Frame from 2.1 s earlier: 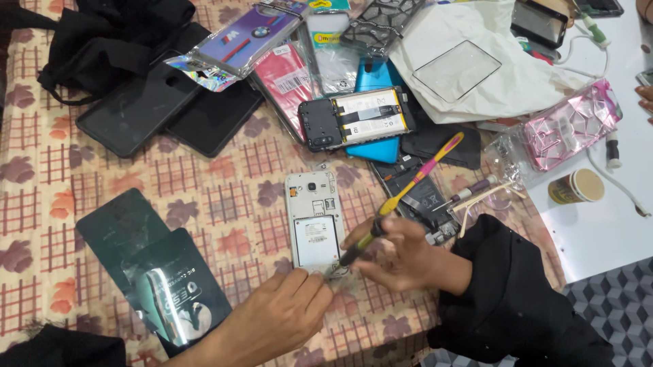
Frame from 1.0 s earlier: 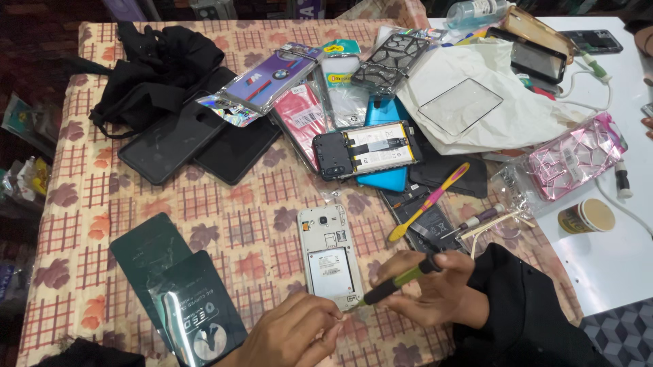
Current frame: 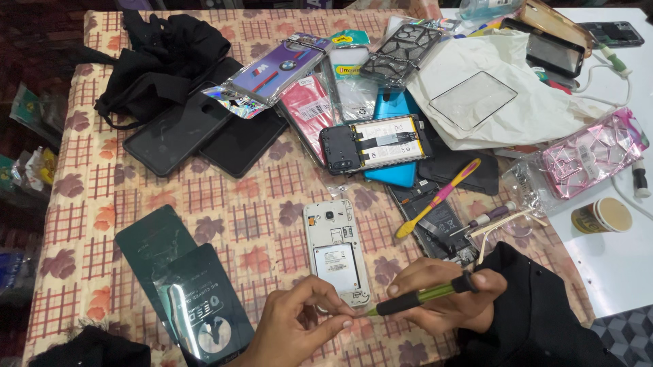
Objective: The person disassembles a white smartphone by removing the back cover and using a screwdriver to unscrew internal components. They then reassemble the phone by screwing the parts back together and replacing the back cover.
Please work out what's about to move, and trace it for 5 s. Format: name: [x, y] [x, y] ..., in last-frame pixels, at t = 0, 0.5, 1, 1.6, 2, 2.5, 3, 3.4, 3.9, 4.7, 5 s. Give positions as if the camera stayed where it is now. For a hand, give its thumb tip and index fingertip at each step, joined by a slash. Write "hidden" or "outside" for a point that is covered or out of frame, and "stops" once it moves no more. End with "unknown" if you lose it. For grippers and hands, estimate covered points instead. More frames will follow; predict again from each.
green and black screwdriver: [422, 296] [430, 305] [433, 322] [421, 293] [410, 283] [411, 291] [399, 310] [397, 305] [388, 301] [401, 316] [392, 303]
left hand: [346, 321]/[333, 306] [345, 321]/[333, 305] [346, 322]/[339, 305] [340, 316]/[335, 283] [328, 294]/[322, 273] [329, 294]/[323, 272] [327, 294]/[323, 274] [328, 293]/[326, 271] [264, 277]/[278, 257] [275, 266]/[266, 260] [277, 269]/[269, 255]
right hand: [395, 317]/[459, 278] [394, 325]/[416, 290] [426, 342]/[407, 307] [447, 290]/[403, 294] [452, 275]/[398, 293] [435, 297]/[396, 295] [416, 318]/[381, 301] [409, 312]/[365, 289] [384, 322]/[396, 284] [382, 322]/[394, 311] [385, 324]/[404, 290]

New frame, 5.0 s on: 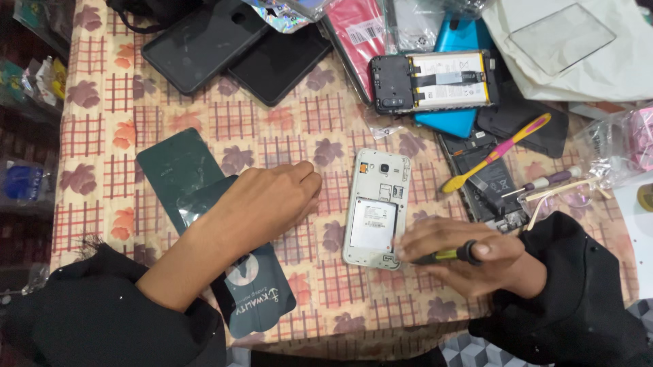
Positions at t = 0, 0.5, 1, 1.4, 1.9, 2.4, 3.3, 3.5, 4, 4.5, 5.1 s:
white smartphone without back cover: [377, 209] [377, 209] [386, 215] [393, 209] [381, 203] [380, 203] [377, 206] stops
green and black screwdriver: [444, 255] [441, 248] [439, 267] [444, 267] [442, 239] [449, 255] [443, 252] [446, 253] [448, 255] [449, 257] [461, 250]
left hand: [312, 204]/[304, 189] [364, 265]/[358, 253] [365, 274]/[367, 269] [369, 269]/[371, 261] [376, 267]/[370, 256] [377, 260]/[370, 249] [369, 267]/[366, 257] [367, 268]/[366, 257] [366, 266]/[368, 253] [353, 261]/[366, 252] [371, 272]/[385, 240]
right hand: [429, 275]/[465, 243] [423, 278]/[466, 223] [421, 303]/[465, 258] [423, 282]/[460, 258] [432, 255]/[462, 227] [419, 264]/[479, 247] [432, 262]/[462, 245] [429, 260]/[471, 249] [432, 260]/[477, 252] [430, 261]/[476, 254] [427, 262]/[503, 235]

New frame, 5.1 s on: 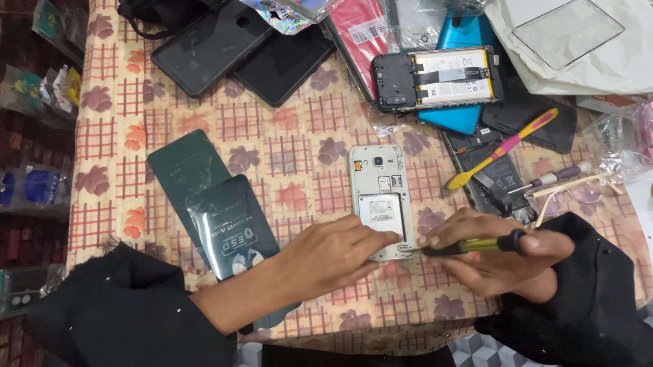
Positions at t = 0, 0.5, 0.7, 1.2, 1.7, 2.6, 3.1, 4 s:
green and black screwdriver: [470, 246] [448, 260] [444, 266] [443, 262] [451, 265] [418, 263] [429, 272] [440, 262]
left hand: [380, 271]/[394, 239] [380, 274]/[395, 238] [380, 275]/[394, 237] [380, 274]/[397, 239] [381, 272]/[395, 236] [358, 235]/[366, 213] [306, 201]/[307, 196] [351, 219]/[352, 207]
right hand: [437, 259]/[513, 228] [421, 280]/[420, 254] [423, 283]/[415, 257] [418, 278]/[419, 261] [431, 278]/[420, 253] [417, 261]/[387, 249] [416, 278]/[441, 265] [410, 290]/[466, 251]

